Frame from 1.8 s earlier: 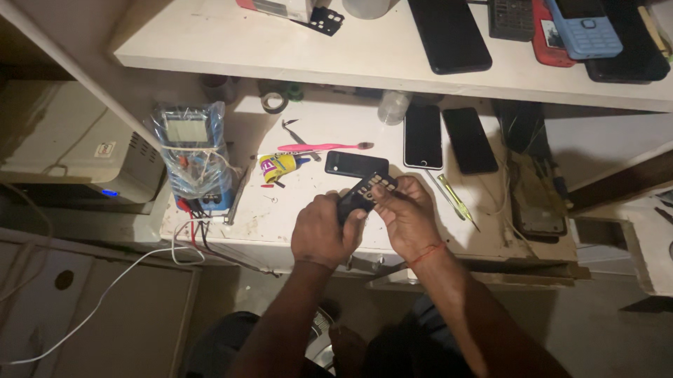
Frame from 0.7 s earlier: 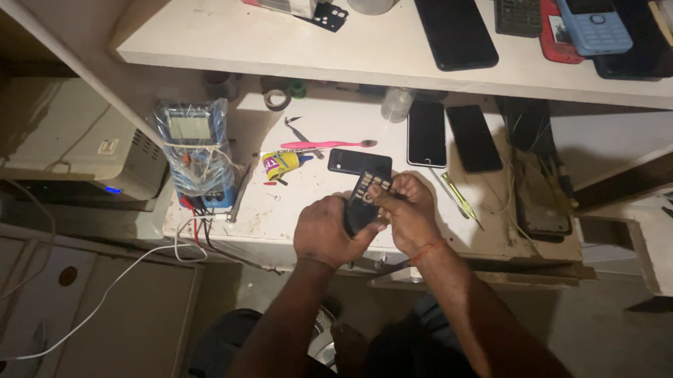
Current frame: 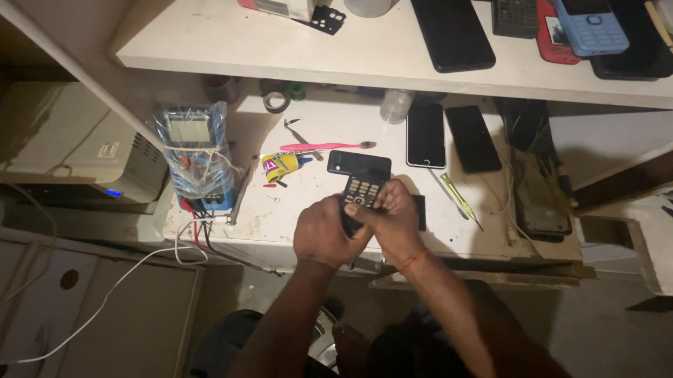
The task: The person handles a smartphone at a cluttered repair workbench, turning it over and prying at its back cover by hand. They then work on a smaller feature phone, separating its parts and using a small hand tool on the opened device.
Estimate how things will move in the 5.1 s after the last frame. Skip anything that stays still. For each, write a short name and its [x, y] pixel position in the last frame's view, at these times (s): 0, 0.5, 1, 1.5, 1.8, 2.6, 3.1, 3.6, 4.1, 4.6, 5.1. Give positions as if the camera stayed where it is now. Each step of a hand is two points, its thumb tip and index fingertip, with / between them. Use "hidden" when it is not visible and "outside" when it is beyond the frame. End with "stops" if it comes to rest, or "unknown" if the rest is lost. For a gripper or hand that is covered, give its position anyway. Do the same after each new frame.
black keypad phone (front housing): [359, 203] [359, 202] [368, 198] [369, 195] [369, 196] [361, 198] [354, 204] [354, 208] [349, 208] [345, 209] [360, 206]
left hand: [368, 220]/[342, 203] [367, 221]/[341, 202] [365, 215]/[344, 197] [354, 213]/[343, 201] [353, 211]/[342, 200] [350, 203]/[338, 198] [348, 209]/[336, 197] [349, 217]/[335, 198] [347, 216]/[335, 197] [348, 214]/[331, 195] [349, 221]/[332, 192]
right hand: [348, 202]/[371, 188] [349, 200]/[370, 188] [380, 194]/[397, 180] [380, 198]/[402, 176] [376, 204]/[400, 181] [370, 205]/[381, 191] [356, 209]/[368, 198] [362, 214]/[369, 201] [358, 218]/[362, 204] [361, 216]/[359, 209] [384, 212]/[381, 194]

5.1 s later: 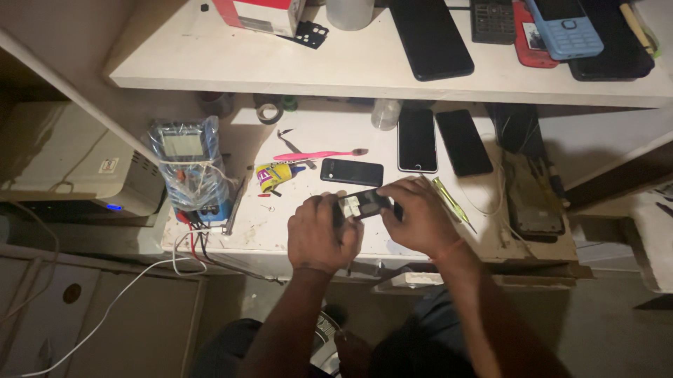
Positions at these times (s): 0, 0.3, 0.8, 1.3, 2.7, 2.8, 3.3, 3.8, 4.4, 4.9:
black keypad phone (front housing): [360, 206] [356, 207] [354, 212] [351, 213] stops
left hand: [350, 221]/[332, 193] [358, 224]/[341, 194] [360, 229]/[341, 202] [357, 232]/[339, 204] [357, 233]/[340, 200] [357, 232]/[338, 197] [358, 236]/[340, 208] [358, 238]/[341, 208] [357, 236]/[339, 209] [357, 236]/[337, 205]
right hand: [384, 211]/[380, 193] [377, 207]/[382, 198] [364, 208]/[379, 200] [364, 203]/[372, 193] [369, 225]/[352, 203] [367, 226]/[358, 202] stops

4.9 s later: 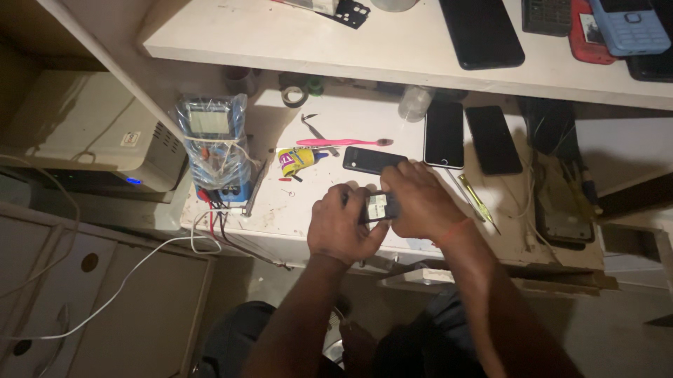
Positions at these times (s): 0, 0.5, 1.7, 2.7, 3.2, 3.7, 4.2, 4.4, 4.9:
black keypad phone (front housing): [377, 207] [387, 191] [363, 191] [366, 206] [363, 204] [357, 204] [363, 204] [361, 203] [356, 203]
black plastic inner phone frame: hidden hidden hidden hidden hidden [392, 214] [413, 189] stops
left hand: [384, 226]/[365, 193] [378, 212]/[339, 170] [364, 212]/[358, 176] [362, 215]/[363, 194] [360, 215]/[361, 189] [353, 211]/[344, 178] [357, 210]/[343, 176] [355, 210]/[344, 191] [351, 208]/[341, 202]
right hand: [400, 219]/[391, 190] [397, 213]/[396, 185] [367, 200]/[366, 163] [355, 185]/[367, 170] [362, 180]/[364, 183] [375, 179]/[378, 162] [423, 167]/[424, 158] [381, 222]/[381, 203] [360, 227]/[359, 197]

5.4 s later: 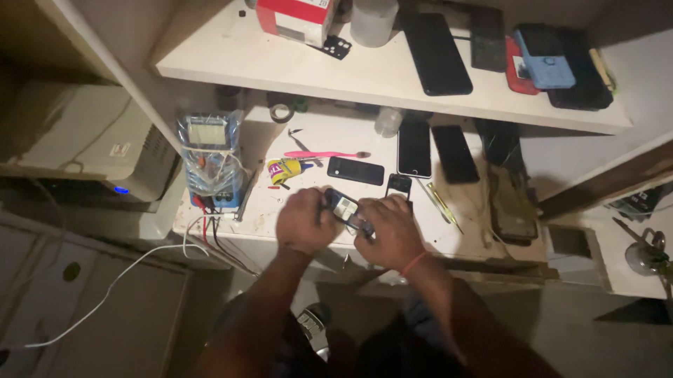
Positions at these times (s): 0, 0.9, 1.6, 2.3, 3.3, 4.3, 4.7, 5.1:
black keypad phone (front housing): [348, 212] [330, 205] [351, 211] [347, 212] [334, 208] [312, 201] stops
phone circuit board with screen and white keypad sheet: [348, 212] [325, 203] [347, 208] [345, 208] [333, 205] [370, 188] [371, 187] [358, 205]
left hand: [329, 207]/[323, 197] [322, 209]/[314, 196] [317, 209]/[306, 202] [317, 211]/[307, 206] [346, 231]/[311, 183] [313, 211]/[308, 194] [323, 212]/[310, 199] [316, 214]/[311, 197]
right hand: [359, 231]/[356, 204] [327, 197]/[317, 187] [373, 228]/[370, 209] [365, 225]/[362, 212] [354, 225]/[346, 219] [398, 187]/[380, 177] [405, 179]/[386, 179] [362, 201]/[372, 198]

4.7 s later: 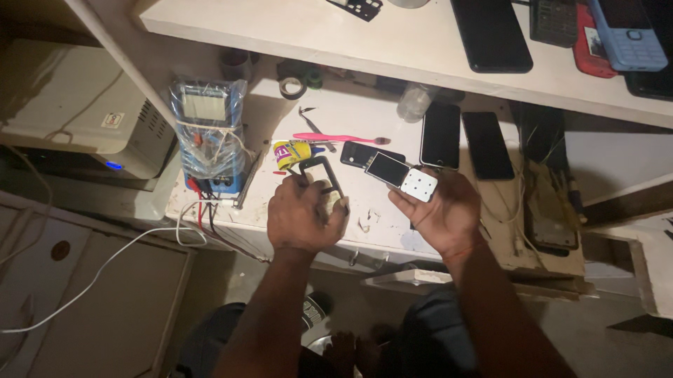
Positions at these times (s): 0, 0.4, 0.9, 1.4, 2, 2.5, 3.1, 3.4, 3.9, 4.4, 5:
phone circuit board with screen and white keypad sheet: [401, 176] [381, 197] [371, 200] [374, 199] [374, 199] [373, 196] [365, 197] stops
left hand: [338, 204]/[323, 186] [329, 205]/[324, 185] [335, 210]/[324, 186] [336, 210]/[326, 185] [366, 225]/[349, 186] [374, 226]/[358, 182] [368, 227]/[352, 183] stops
right hand: [447, 170]/[420, 167] [387, 193]/[399, 189] [381, 210]/[383, 182] [403, 211]/[393, 199] [398, 214]/[394, 203] [391, 209]/[388, 198] [385, 209]/[381, 204] [382, 209]/[382, 198] [418, 183]/[417, 177] [454, 207]/[459, 210] [456, 203]/[459, 204]

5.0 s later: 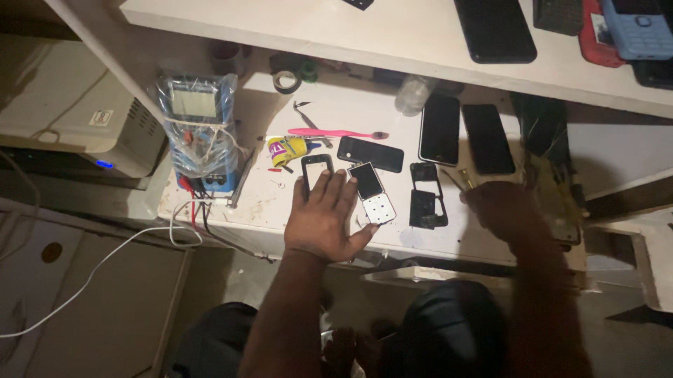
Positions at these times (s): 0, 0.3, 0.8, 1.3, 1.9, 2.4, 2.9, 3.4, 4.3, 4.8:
thin metal blade tool: [461, 189] [471, 164] [429, 164] [432, 167] [436, 164] [464, 161] [437, 163] [428, 164] stops
right hand: [465, 197]/[468, 197] [445, 187]/[447, 179] [411, 177]/[412, 171] [427, 171]/[420, 163] [427, 168]/[416, 173] [431, 167]/[431, 165] [413, 176]/[418, 164] stops

